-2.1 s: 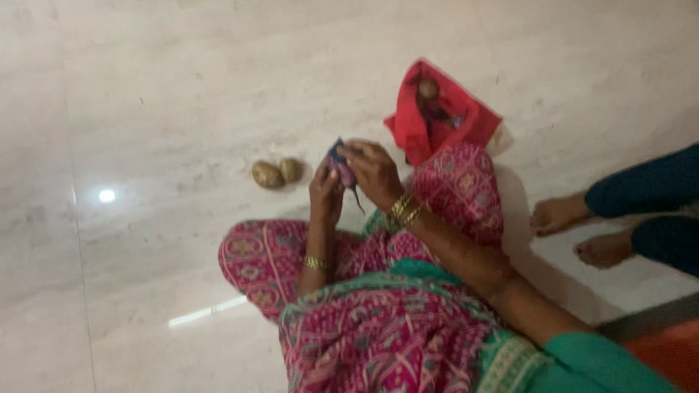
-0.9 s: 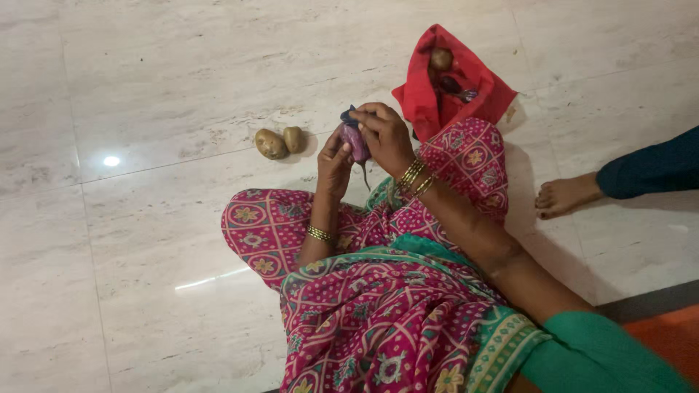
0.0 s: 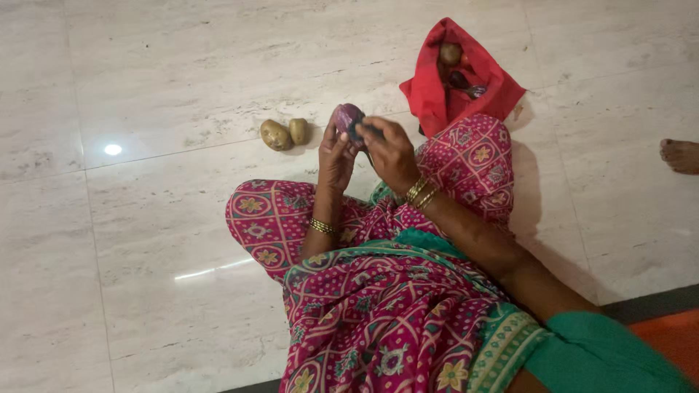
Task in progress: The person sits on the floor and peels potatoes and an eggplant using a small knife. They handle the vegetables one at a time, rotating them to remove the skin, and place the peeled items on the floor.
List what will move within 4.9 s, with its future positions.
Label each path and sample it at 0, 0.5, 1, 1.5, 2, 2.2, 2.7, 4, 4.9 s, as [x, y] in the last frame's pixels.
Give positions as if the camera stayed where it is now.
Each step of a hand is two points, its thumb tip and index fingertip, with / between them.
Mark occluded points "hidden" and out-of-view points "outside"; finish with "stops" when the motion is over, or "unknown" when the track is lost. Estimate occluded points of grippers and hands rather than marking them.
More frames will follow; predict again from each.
large purple striped eggplant: [348, 123] [361, 135] [348, 125] [345, 124] [360, 138] [352, 131] [359, 135] [349, 126] [360, 134]
small dark blue peeler: [359, 130] [356, 109] [352, 130] [352, 132] [353, 112] [351, 116] [354, 119] [356, 130] [355, 110]
left hand: [346, 134]/[340, 109] [354, 141]/[353, 114] [345, 136]/[343, 112] [343, 134]/[341, 112] [352, 141]/[355, 117] [345, 135]/[341, 110] [353, 139]/[352, 114] stops
right hand: [368, 139]/[358, 125] [369, 117]/[358, 104] [365, 141]/[355, 126] [363, 142]/[352, 128] [366, 119]/[356, 107] [366, 128]/[355, 113] [369, 127]/[358, 114] [367, 139]/[357, 126] [368, 120]/[357, 107]

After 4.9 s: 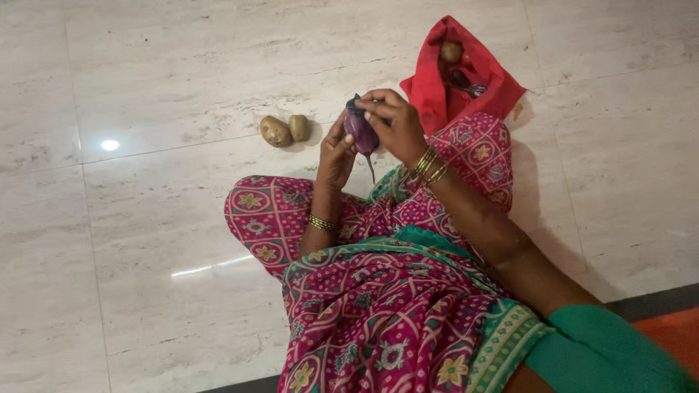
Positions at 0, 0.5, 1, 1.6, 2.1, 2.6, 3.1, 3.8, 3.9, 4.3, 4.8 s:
large purple striped eggplant: [360, 130] [360, 129] [346, 114] [344, 114] [359, 127] [357, 110] [369, 83] [371, 76] [374, 84] [369, 71] [375, 88]
small dark blue peeler: [356, 106] [358, 111] [357, 134] [355, 133] [355, 101] [364, 92] [379, 82] [379, 92] [382, 66] [379, 84] [380, 57]
left hand: [351, 135]/[349, 109] [350, 134]/[347, 106] [344, 126]/[334, 97] [343, 121]/[337, 96] [352, 130]/[351, 105] [352, 117]/[348, 86] [366, 95]/[360, 61] [366, 89]/[358, 56] [369, 95]/[365, 58] [360, 85]/[356, 54] [368, 97]/[367, 60]
right hand: [369, 116]/[358, 102] [371, 122]/[362, 107] [366, 145]/[353, 132] [365, 142]/[354, 131] [369, 111]/[357, 97] [376, 106]/[368, 89] [387, 94]/[382, 82] [386, 100]/[378, 83] [395, 81]/[385, 64] [385, 97]/[377, 76] [390, 67]/[383, 49]

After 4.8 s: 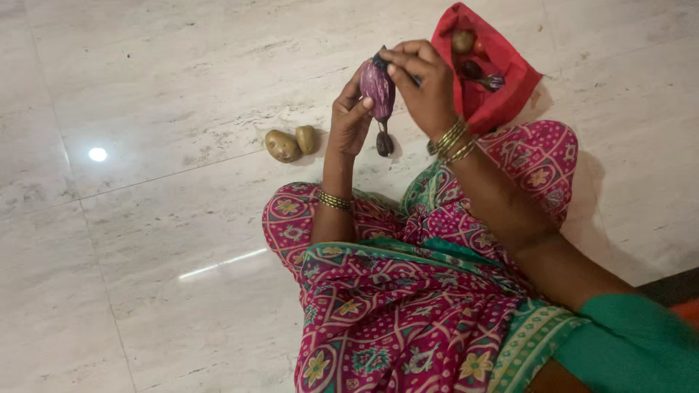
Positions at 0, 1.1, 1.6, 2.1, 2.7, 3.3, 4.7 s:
large purple striped eggplant: [378, 90] [362, 81] [362, 86] [367, 89] [360, 86] stops
small dark blue peeler: [381, 59] [376, 93] [372, 82] [365, 61] [366, 73] [369, 102] [370, 100]
left hand: [371, 99]/[368, 64] [361, 97]/[350, 61] [361, 98]/[350, 65] [361, 98]/[353, 65] [352, 95]/[347, 63] [350, 93]/[343, 62] [351, 99]/[347, 67]
right hand: [392, 68]/[384, 51] [384, 103]/[376, 87] [379, 96]/[371, 75] [375, 72]/[365, 54] [378, 87]/[369, 69] [373, 113]/[366, 97] [376, 112]/[369, 95]

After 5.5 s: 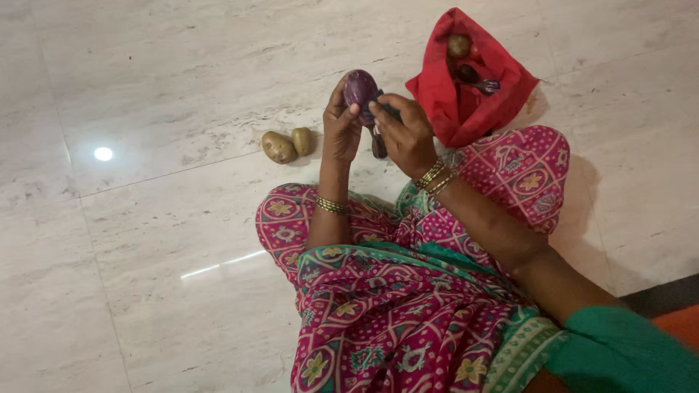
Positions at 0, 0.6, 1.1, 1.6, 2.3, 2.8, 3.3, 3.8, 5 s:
small dark blue peeler: [381, 106] [362, 79] [372, 108] [376, 110] [369, 95] [373, 76] [367, 76] [365, 105] [367, 77]
left hand: [357, 106]/[350, 75] [374, 117]/[356, 77] [359, 108]/[350, 75] [352, 103]/[348, 72] [348, 101]/[343, 72] [362, 106]/[353, 74] [362, 105]/[359, 81] [351, 98]/[346, 72] [353, 101]/[341, 68]
right hand: [380, 122]/[371, 104] [372, 87]/[363, 74] [377, 116]/[371, 101] [376, 122]/[370, 106] [376, 108]/[366, 88] [383, 83]/[375, 68] [382, 88]/[370, 70] [373, 115]/[361, 100] [379, 94]/[366, 73]

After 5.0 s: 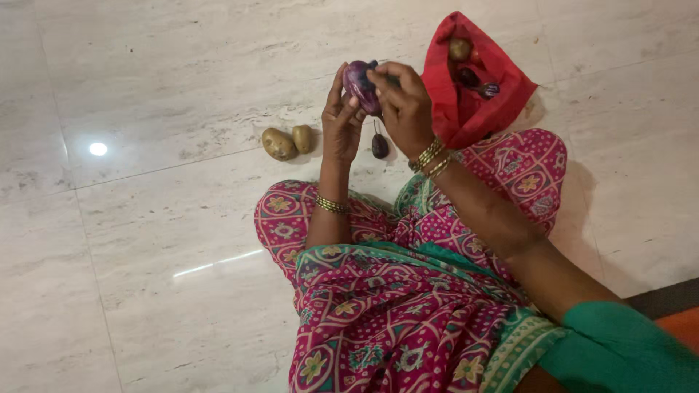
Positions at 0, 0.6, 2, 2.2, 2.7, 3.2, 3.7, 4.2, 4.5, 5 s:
large purple striped eggplant: [360, 87] [364, 91] [366, 99] [361, 93] [367, 98] [360, 87] [367, 95] [367, 104] [359, 95] [368, 121]
small dark blue peeler: [370, 75] [362, 64] [365, 67] [368, 73] [370, 77] [376, 106] [366, 75] [366, 93] [383, 91] [372, 99]
left hand: [355, 99]/[343, 66] [359, 99]/[349, 67] [354, 102]/[358, 73] [349, 98]/[347, 66] [358, 105]/[355, 70] [364, 104]/[352, 72] [384, 114]/[359, 75] [383, 116]/[365, 80] [370, 111]/[343, 76] [367, 134]/[359, 101]
right hand: [382, 92]/[370, 72] [377, 73]/[364, 57] [379, 76]/[367, 62] [382, 87]/[371, 69] [386, 90]/[373, 73] [383, 118]/[374, 103] [382, 84]/[368, 68] [384, 105]/[370, 91] [387, 96]/[381, 80] [384, 105]/[373, 92]

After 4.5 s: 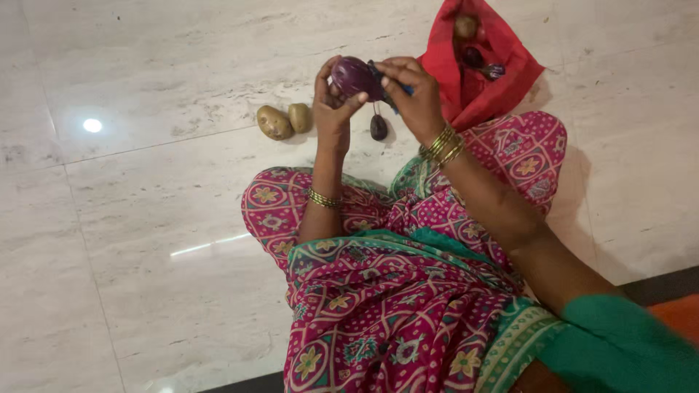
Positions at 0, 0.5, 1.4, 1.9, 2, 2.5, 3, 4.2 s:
large purple striped eggplant: [355, 79] [364, 106] [362, 129] [362, 131] [362, 130] [359, 131] [352, 123] [360, 130]
small dark blue peeler: [380, 75] [369, 83] [369, 117] [359, 109] [360, 109] [364, 115] [368, 140] [365, 117]
left hand: [366, 96]/[339, 58] [363, 120]/[355, 85] [357, 135]/[355, 106] [352, 135]/[352, 110] [352, 134]/[351, 108] [353, 139]/[348, 111] [348, 133]/[342, 110] [353, 139]/[348, 107]
right hand: [384, 81]/[378, 64] [381, 90]/[370, 76] [370, 130]/[366, 117] [367, 115]/[362, 104] [367, 114]/[360, 103] [372, 127]/[362, 116] [371, 150]/[361, 140] [373, 125]/[364, 114]

